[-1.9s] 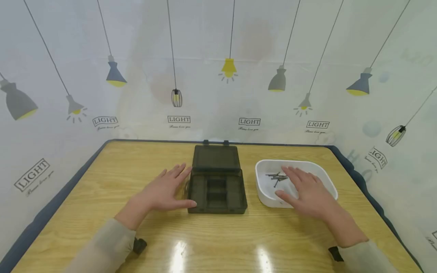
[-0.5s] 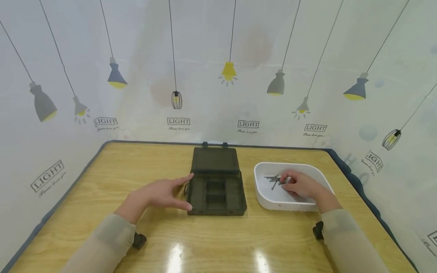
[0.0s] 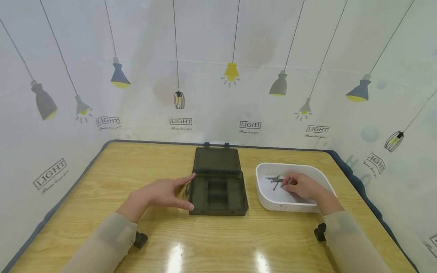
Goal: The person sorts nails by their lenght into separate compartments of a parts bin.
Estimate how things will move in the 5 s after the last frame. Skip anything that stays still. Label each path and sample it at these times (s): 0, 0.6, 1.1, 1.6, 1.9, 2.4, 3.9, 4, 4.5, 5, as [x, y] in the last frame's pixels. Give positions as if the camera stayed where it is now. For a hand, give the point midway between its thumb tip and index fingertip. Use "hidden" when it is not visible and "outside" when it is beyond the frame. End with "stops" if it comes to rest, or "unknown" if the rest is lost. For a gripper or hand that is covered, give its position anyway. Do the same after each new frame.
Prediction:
metal nail: [281, 182] [279, 178] [270, 175] [256, 175] [250, 176] [243, 181] [233, 194] stops
right hand: [280, 185] [278, 178] [267, 175] [254, 174] [248, 175] [243, 178] [291, 177] [294, 177] [297, 178] [287, 178]

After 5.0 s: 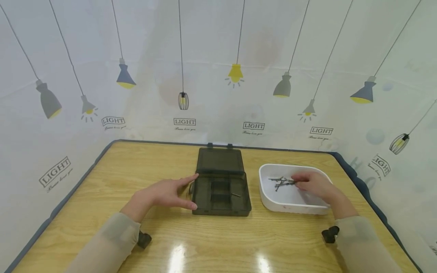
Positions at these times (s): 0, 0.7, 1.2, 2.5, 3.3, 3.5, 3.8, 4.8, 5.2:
metal nail: hidden hidden [289, 184] [287, 173] [268, 174] [264, 175] [262, 173] [249, 177] [243, 184]
right hand: [290, 180] [286, 183] [286, 184] [280, 172] [264, 174] [262, 173] [258, 173] [247, 175] [243, 179]

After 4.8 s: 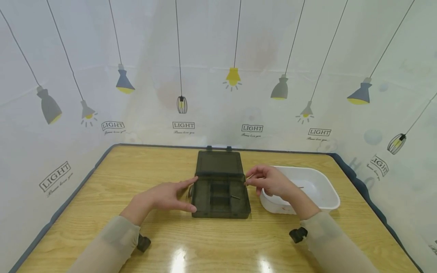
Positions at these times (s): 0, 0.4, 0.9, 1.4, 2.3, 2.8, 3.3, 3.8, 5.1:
metal nail: [248, 179] [242, 186] [231, 204] stops
metal nail: hidden hidden hidden hidden hidden [286, 187] [287, 185] [288, 180] [268, 176]
right hand: [246, 177] [242, 181] [251, 178] [278, 176] [284, 185] [284, 186] [284, 186] [281, 181] [261, 176]

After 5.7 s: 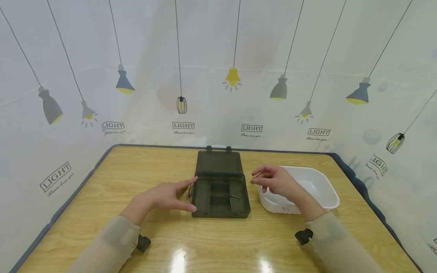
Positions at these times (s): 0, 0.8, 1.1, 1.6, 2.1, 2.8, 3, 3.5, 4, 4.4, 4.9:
metal nail: [256, 175] [243, 179] [234, 200] stops
right hand: [251, 176] [241, 177] [244, 176] [263, 172] [277, 178] [279, 182] [280, 183] [281, 184] [281, 184] [280, 180] [273, 176]

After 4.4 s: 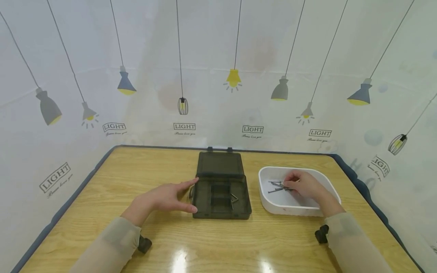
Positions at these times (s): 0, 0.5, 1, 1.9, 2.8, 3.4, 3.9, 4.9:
metal nail: [287, 182] [283, 179] [272, 179] [253, 181] [235, 204] stops
right hand: [282, 182] [275, 177] [266, 178] [251, 179] [247, 183] [261, 174] [276, 172] [281, 184]

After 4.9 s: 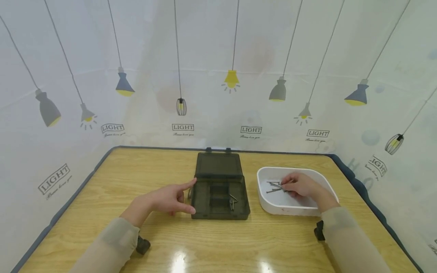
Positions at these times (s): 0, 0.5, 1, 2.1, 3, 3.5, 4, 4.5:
metal nail: hidden [281, 187] [281, 182] [261, 177] [248, 178] [244, 182] [241, 185] [232, 199]
right hand: [279, 184] [280, 186] [279, 181] [257, 176] [246, 176] [243, 178] [243, 180] [256, 176]

